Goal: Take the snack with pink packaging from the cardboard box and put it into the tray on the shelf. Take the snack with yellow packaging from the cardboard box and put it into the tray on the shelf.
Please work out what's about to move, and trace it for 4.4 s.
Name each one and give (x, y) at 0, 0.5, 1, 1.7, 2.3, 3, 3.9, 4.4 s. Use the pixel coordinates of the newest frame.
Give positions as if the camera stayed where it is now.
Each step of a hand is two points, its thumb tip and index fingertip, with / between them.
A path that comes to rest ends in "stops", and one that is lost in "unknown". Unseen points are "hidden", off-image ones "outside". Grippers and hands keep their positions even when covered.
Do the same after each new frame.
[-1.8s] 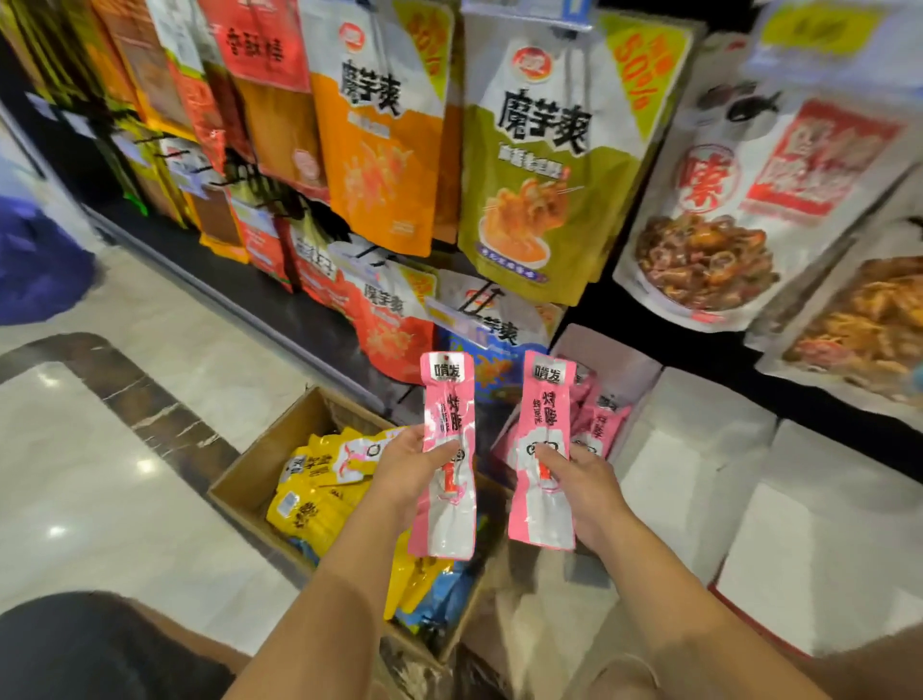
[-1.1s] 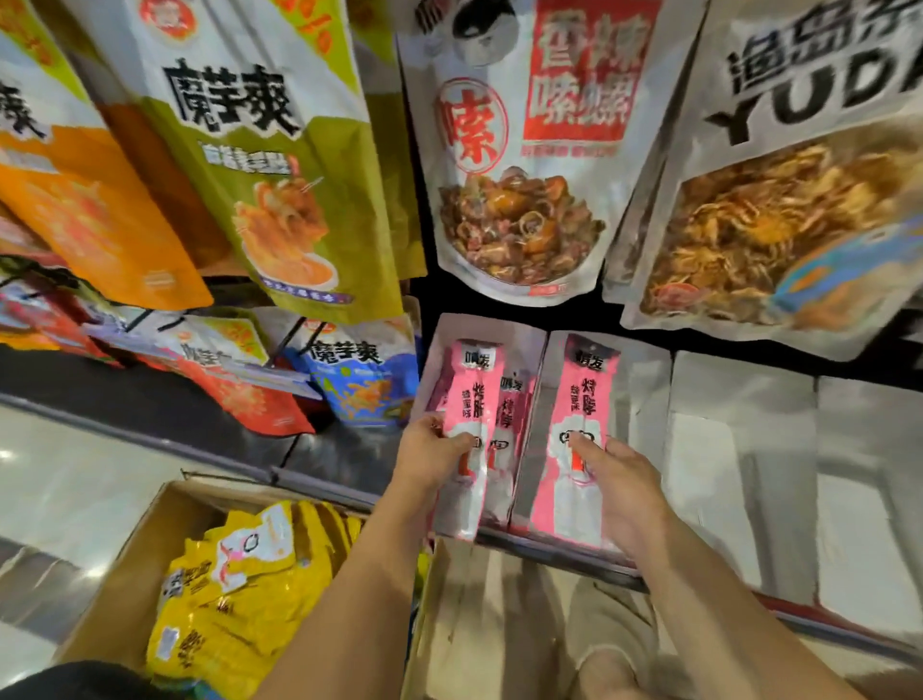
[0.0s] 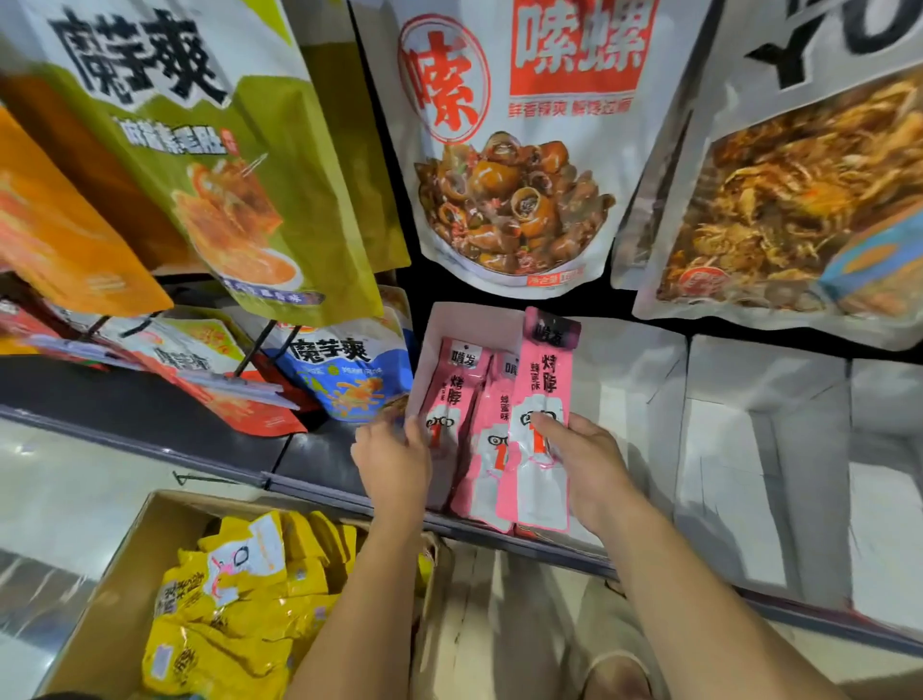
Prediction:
pink snack packet: (538, 421) (451, 419) (440, 425) stops
yellow snack packet: hidden hidden hidden hidden hidden (180, 642) (130, 693) (294, 656)
yellow snack packet: (238, 563) (238, 563) (238, 563) (238, 563) (238, 563) (233, 570) (267, 552) (469, 527)
left hand: (412, 417)/(399, 413) (402, 433)/(412, 442) (401, 432)/(410, 440) (338, 516)/(320, 494) (169, 660)/(144, 664) (239, 624)/(173, 640) (146, 651)/(123, 626) (310, 598)/(312, 596)
right hand: (529, 420)/(527, 416) (442, 412)/(450, 421) (425, 420)/(450, 436) (363, 499)/(386, 448) (225, 616)/(219, 558) (206, 615)/(209, 554) (241, 603)/(254, 588) (442, 578)/(440, 565)

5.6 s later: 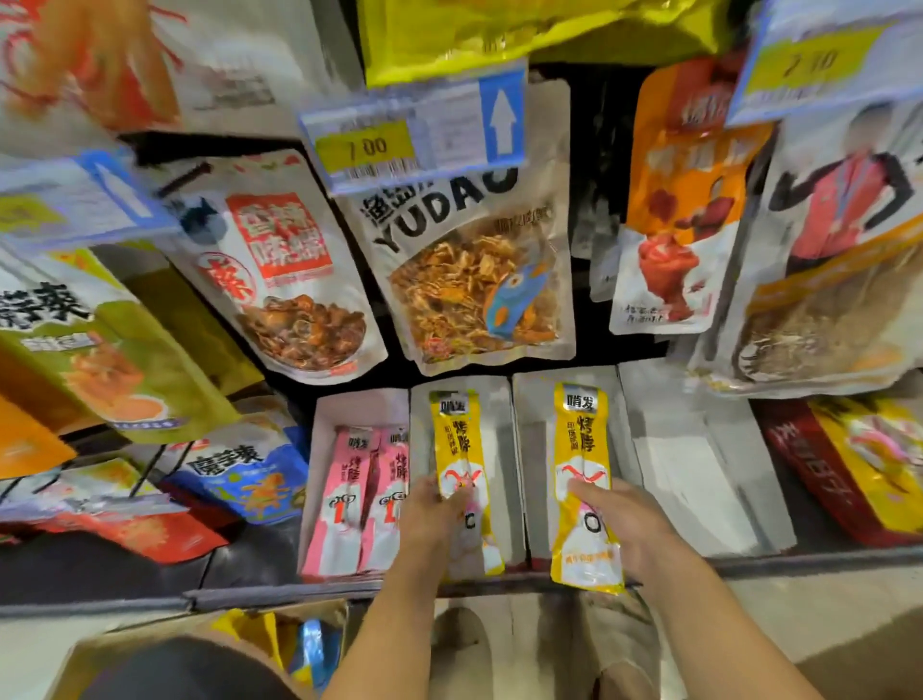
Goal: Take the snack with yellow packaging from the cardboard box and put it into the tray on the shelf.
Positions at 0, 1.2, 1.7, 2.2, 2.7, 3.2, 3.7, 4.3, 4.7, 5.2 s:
yellow snack packet: (463, 483) (498, 492) (495, 475) stops
yellow snack packet: (583, 485) (556, 480) (474, 482) (453, 492) (446, 497) (436, 496) stops
yellow snack packet: hidden hidden hidden hidden hidden hidden hidden hidden outside (154, 686)
left hand: (470, 493)/(462, 485) (481, 477)/(466, 482) (412, 500)/(416, 485) (414, 502)/(414, 486) (417, 502)/(421, 485) (382, 496)/(359, 479) (79, 574)/(36, 533) outside outside outside
right hand: (564, 483)/(565, 484) (539, 474)/(539, 471) (459, 481)/(458, 475) (441, 495)/(457, 496) (444, 512)/(445, 503) (419, 500)/(432, 464) (161, 529)/(187, 454) outside outside/(93, 669) outside/(161, 655)

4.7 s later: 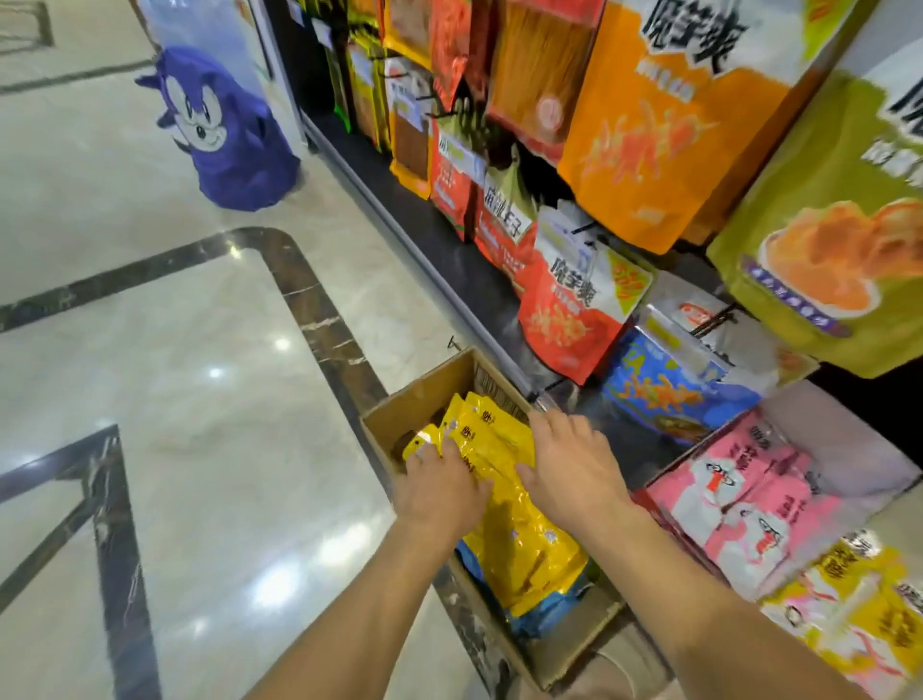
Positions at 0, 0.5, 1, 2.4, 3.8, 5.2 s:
yellow snack packet: (440, 465) (455, 486) (472, 496) (513, 513) outside (900, 667)
yellow snack packet: (516, 440) (520, 443) (533, 460) (635, 483) outside outside
left hand: (491, 471)/(445, 437) (501, 484)/(442, 465) (507, 500)/(472, 478) (529, 492)/(531, 461) outside (912, 666)/(896, 640)
right hand: (513, 461)/(534, 408) (513, 468)/(532, 427) (529, 475)/(537, 459) (649, 497)/(654, 460) outside outside

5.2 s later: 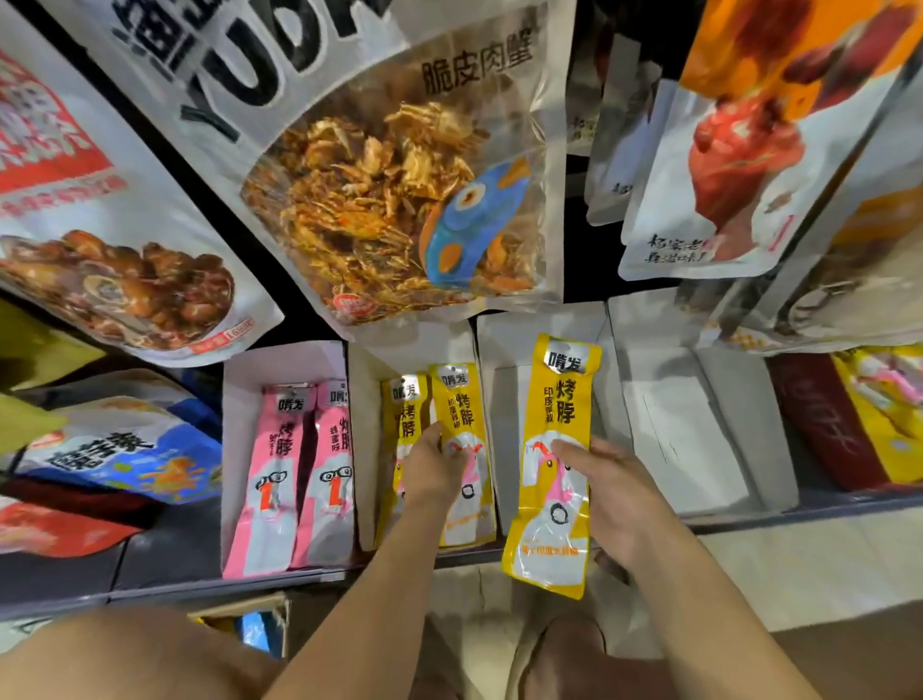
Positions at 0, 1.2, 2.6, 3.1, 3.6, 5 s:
yellow snack packet: (554, 465) (398, 450) (393, 459) stops
left hand: (463, 448)/(454, 436) (357, 466)/(360, 452) (135, 577)/(98, 531) outside outside outside
right hand: (550, 448)/(542, 436) (391, 445)/(405, 427) (227, 549)/(250, 467) outside outside outside/(139, 682)

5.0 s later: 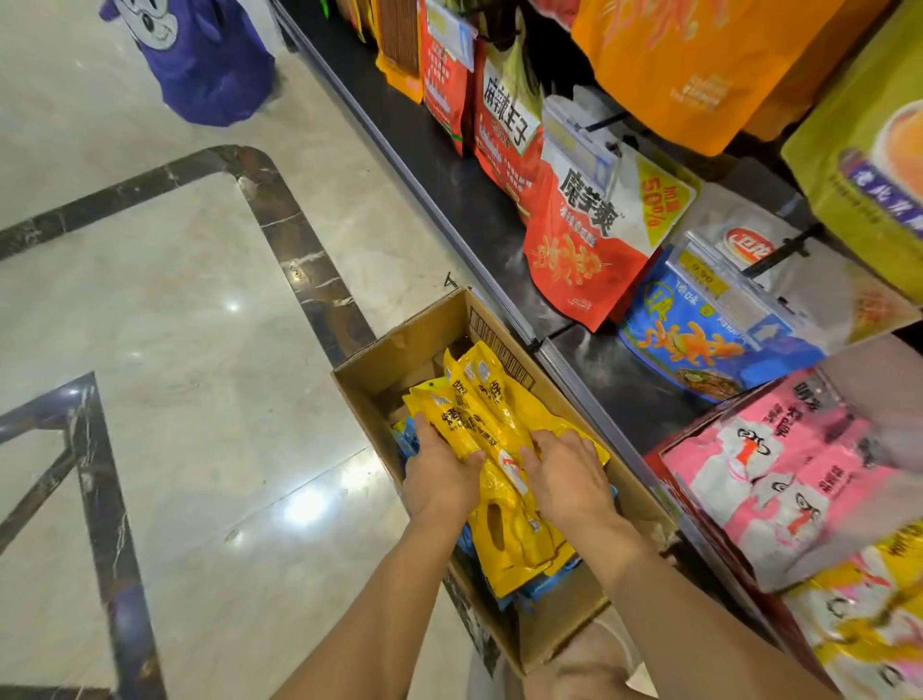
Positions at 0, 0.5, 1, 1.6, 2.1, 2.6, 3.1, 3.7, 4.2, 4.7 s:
yellow snack packet: (469, 469) (455, 458) (477, 433) outside hidden outside outside outside outside outside
yellow snack packet: (534, 421) (546, 433) (609, 448) hidden hidden hidden outside outside outside outside
left hand: (487, 446)/(427, 410) (462, 433)/(455, 423) (472, 396)/(461, 379) unknown
right hand: (525, 446)/(536, 433) (573, 460)/(573, 472) (626, 465)/(626, 432) unknown

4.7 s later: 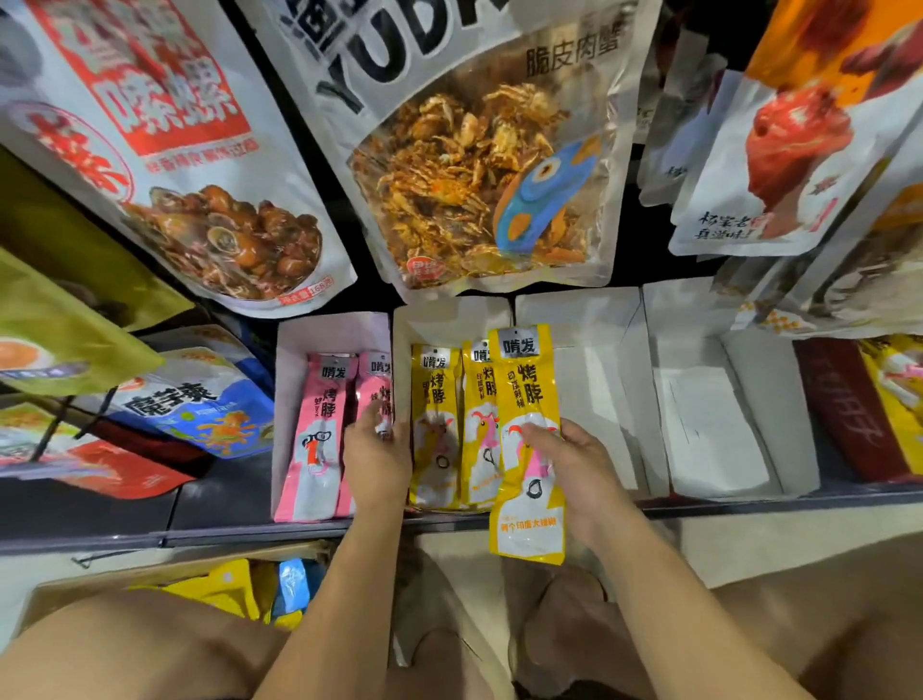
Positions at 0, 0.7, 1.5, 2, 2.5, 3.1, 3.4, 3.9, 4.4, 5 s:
yellow snack packet: (526, 442) (432, 420) (435, 447) stops
yellow snack packet: hidden hidden hidden hidden hidden hidden (96, 666) (153, 631) (179, 632) (210, 639)
left hand: (400, 420)/(382, 405) (400, 431)/(400, 425) (394, 438)/(369, 414) (233, 494)/(188, 437) outside outside outside (166, 678)/outside (159, 686)/outside outside
right hand: (521, 428)/(518, 423) (430, 409)/(451, 402) (426, 421)/(455, 387) (310, 483)/(336, 396) outside outside/(23, 629) (107, 684)/(111, 612) (156, 661)/(165, 598) (179, 669)/(205, 608) (183, 648)/(217, 633)

